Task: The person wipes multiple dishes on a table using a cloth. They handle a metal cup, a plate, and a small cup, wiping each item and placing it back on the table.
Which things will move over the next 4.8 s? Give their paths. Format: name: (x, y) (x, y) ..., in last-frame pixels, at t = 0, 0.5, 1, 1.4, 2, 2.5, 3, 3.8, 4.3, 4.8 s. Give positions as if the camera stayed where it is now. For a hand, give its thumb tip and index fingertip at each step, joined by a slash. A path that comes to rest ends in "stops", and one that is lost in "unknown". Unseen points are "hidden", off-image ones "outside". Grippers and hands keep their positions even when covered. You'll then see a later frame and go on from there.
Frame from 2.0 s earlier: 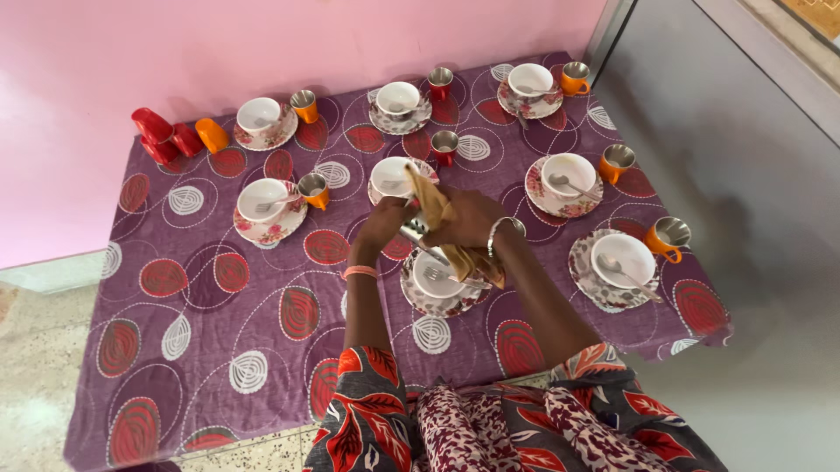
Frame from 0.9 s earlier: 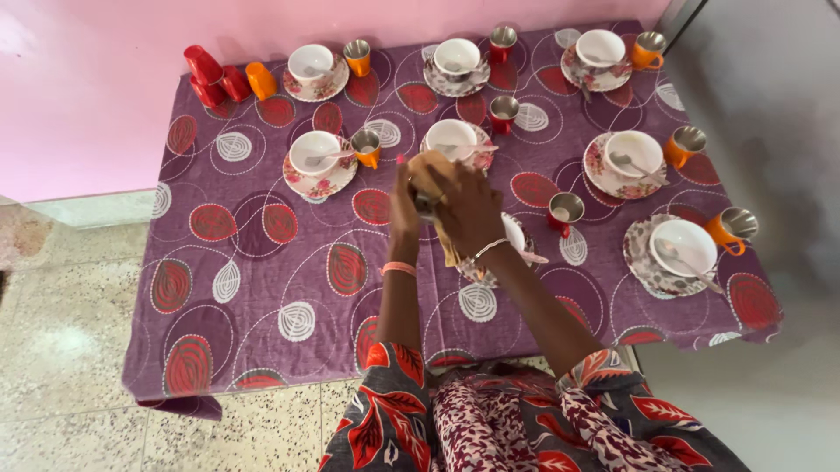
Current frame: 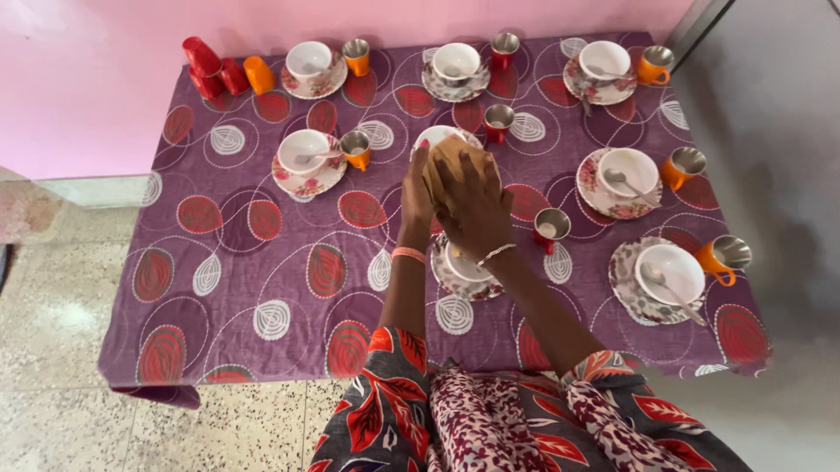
perforated steel cutlery holder: (440, 194) (451, 187) (445, 184) (445, 185) (430, 185) (434, 181) (439, 176) (447, 191) (445, 186) (468, 190)
tan cloth: (454, 173) (469, 171) (469, 162) (468, 170) (452, 166) (455, 173) (459, 183) (491, 200) (463, 176) (506, 184)
left hand: (417, 152)/(430, 144) (428, 137)/(451, 136) (421, 144)/(428, 136) (430, 142)/(439, 135) (409, 145)/(420, 140) (415, 139)/(434, 146) (418, 143)/(448, 156) (440, 153)/(436, 162) (436, 155)/(437, 146) (453, 146)/(478, 156)
right hand: (440, 209)/(442, 161) (454, 196)/(462, 152) (449, 198)/(451, 154) (463, 186)/(468, 143) (447, 189)/(445, 146) (453, 182)/(456, 142) (459, 171)/(462, 139) (463, 187)/(454, 167) (458, 204)/(475, 140) (496, 154)/(488, 148)

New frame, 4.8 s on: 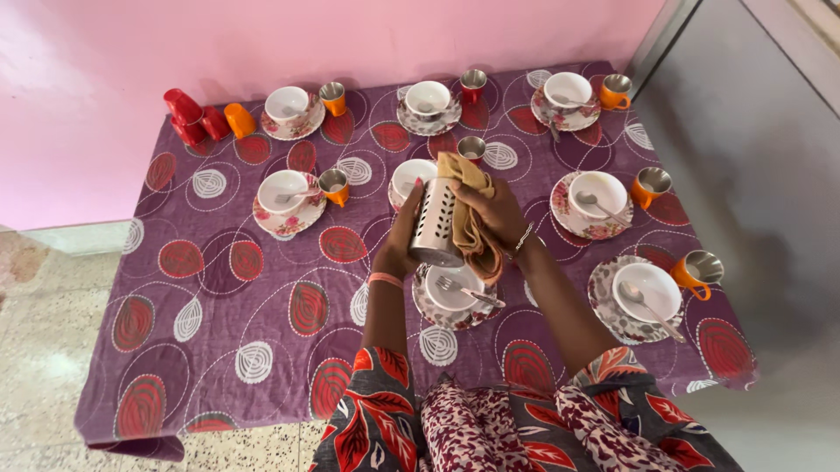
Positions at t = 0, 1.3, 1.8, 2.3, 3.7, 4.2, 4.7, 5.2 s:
perforated steel cutlery holder: (437, 223) (437, 224) (437, 221) (434, 212) (422, 204) (441, 183) (451, 181) (430, 199)
tan cloth: (471, 216) (452, 278) (451, 284) (437, 271) (492, 195) (456, 184) (478, 184) (444, 185)
left hand: (418, 182)/(445, 189) (407, 189)/(432, 182) (410, 191)/(421, 191) (398, 187)/(417, 179) (388, 199)/(416, 206) (422, 187)/(442, 198) (433, 192)/(448, 216) (423, 192)/(445, 192)
right hand: (458, 188)/(452, 182) (437, 267)/(454, 256) (438, 272)/(450, 263) (426, 250)/(436, 222) (509, 176)/(510, 172) (440, 182)/(467, 149) (455, 176)/(466, 161) (439, 228)/(463, 158)

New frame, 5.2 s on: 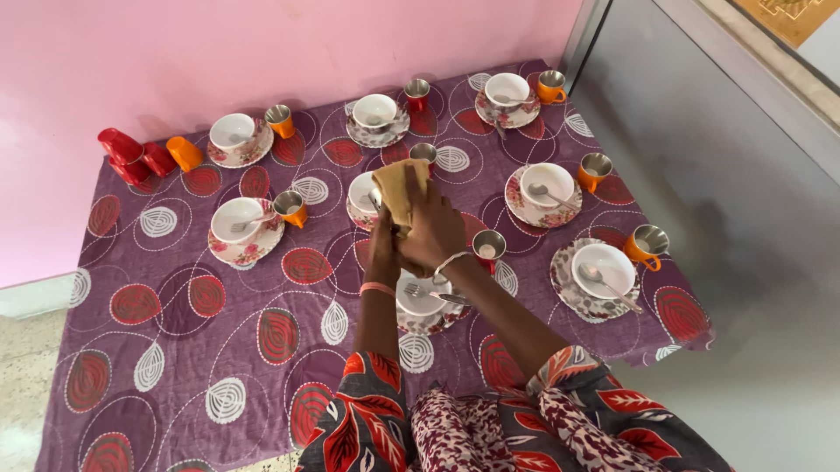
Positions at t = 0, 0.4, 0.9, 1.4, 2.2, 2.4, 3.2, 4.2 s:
perforated steel cutlery holder: (391, 210) (413, 200) (407, 215) (392, 216) (407, 198) (393, 205) (398, 215) (397, 228)
tan cloth: (400, 194) (436, 206) (423, 214) (408, 206) (433, 225) (429, 228) (438, 247) (417, 263)
left hand: (382, 204)/(404, 201) (389, 194)/(405, 190) (390, 208)/(396, 200) (371, 203)/(384, 200) (398, 201)/(386, 194) (392, 203)/(394, 204) (383, 209)/(378, 192) (361, 197)/(370, 206)
right hand: (402, 236)/(415, 165) (411, 233)/(426, 179) (410, 236)/(414, 183) (404, 243)/(413, 188) (409, 223)/(417, 194) (413, 215)/(417, 189) (411, 219)/(416, 210) (403, 266)/(414, 256)

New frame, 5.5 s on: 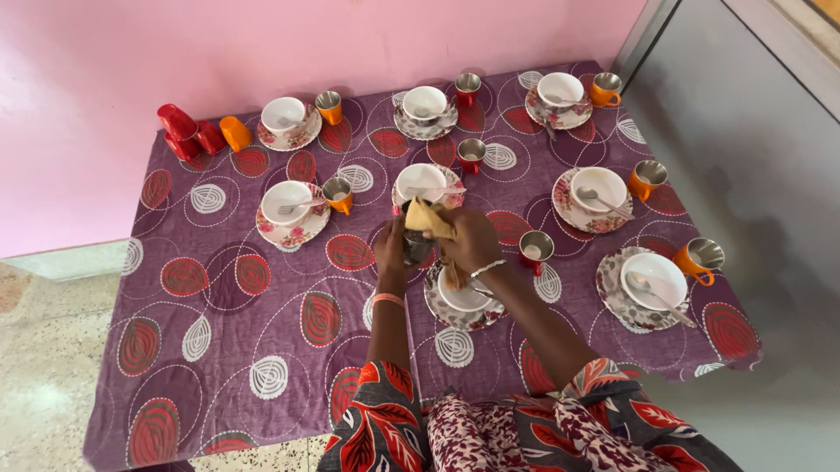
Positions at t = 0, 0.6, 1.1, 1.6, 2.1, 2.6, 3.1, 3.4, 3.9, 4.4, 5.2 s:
perforated steel cutlery holder: (417, 239) (419, 243) (440, 244) (425, 229) (430, 221) (436, 224) (433, 232) (436, 217) (432, 215) (436, 220) (445, 209)
tan cloth: (432, 229) (445, 228) (462, 213) (459, 200) (457, 236) (463, 239) (445, 237) (468, 233) (448, 243) (459, 233) (466, 234)
left hand: (400, 215)/(409, 222) (399, 198)/(411, 194) (427, 218)/(429, 213) (404, 217)/(406, 221) (421, 212)/(429, 210) (427, 216)/(433, 213) (429, 226)/(440, 211) (428, 219)/(435, 200) (413, 223)/(414, 208) (417, 223)/(425, 210) (417, 199)/(432, 203)
right hand: (427, 235)/(432, 218) (438, 233)/(432, 219) (457, 200)/(459, 189) (451, 194)/(461, 199) (436, 243)/(442, 181) (445, 244)/(451, 186) (443, 254)/(449, 186) (448, 237)/(451, 194) (451, 222)/(457, 214) (460, 213)/(466, 195) (448, 219)/(453, 198)

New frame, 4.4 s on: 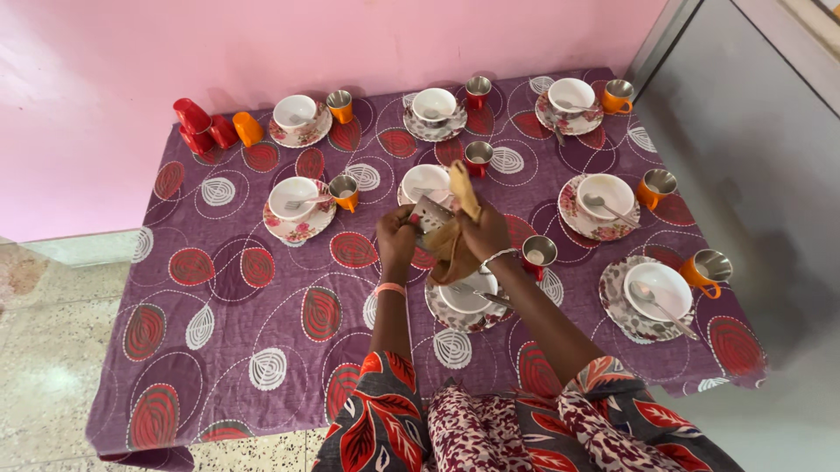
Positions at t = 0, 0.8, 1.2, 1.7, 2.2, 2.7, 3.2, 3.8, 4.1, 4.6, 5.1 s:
perforated steel cutlery holder: (432, 220) (441, 209) (444, 227) (423, 212) (429, 228) (430, 238) (426, 230) (448, 222) (436, 221) (413, 229) (396, 235)
tan cloth: (454, 233) (460, 235) (465, 207) (452, 233) (446, 269) (449, 272) (441, 265) (442, 239) (432, 233) (445, 231) (419, 248)
left hand: (413, 222)/(421, 209) (414, 198)/(429, 203) (433, 219)/(439, 217) (387, 208)/(407, 197) (400, 202)/(411, 217) (402, 205)/(410, 215) (389, 204)/(410, 198) (437, 213)/(418, 200) (414, 209)/(416, 208) (384, 214)/(399, 218) (370, 221)/(379, 231)
right hand: (456, 213)/(462, 195) (442, 219)/(449, 198) (459, 199)/(467, 178) (432, 225)/(448, 217) (426, 265)/(438, 252) (439, 275)/(447, 265) (436, 268)/(443, 261) (454, 254)/(452, 250) (433, 255)/(431, 234) (431, 229)/(440, 221) (409, 227)/(415, 227)

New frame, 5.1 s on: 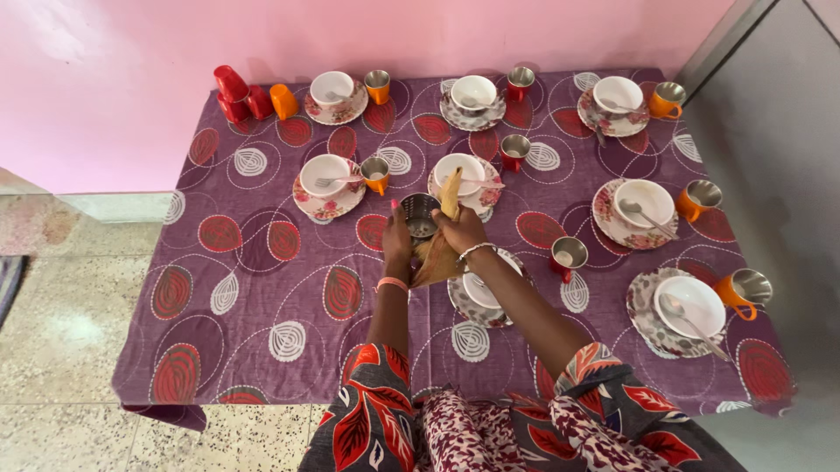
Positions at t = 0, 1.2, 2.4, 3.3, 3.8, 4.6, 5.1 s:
perforated steel cutlery holder: (419, 219) (394, 213) (371, 218) (202, 230) (217, 228) (200, 220) (197, 228)
tan cloth: (442, 233) (419, 241) (395, 237) (218, 244) (207, 232) (218, 234) (199, 236)
left hand: (395, 202)/(402, 213) (376, 209)/(380, 216) (348, 204)/(365, 201) (182, 214)/(206, 211) (207, 215)/(211, 212) (171, 198)/(206, 219) (189, 214)/(208, 226)
right hand: (435, 212)/(440, 212) (420, 207)/(421, 216) (385, 212)/(392, 194) (187, 242)/(204, 185) (207, 254)/(197, 184) (184, 238)/(198, 190) (202, 258)/(193, 191)

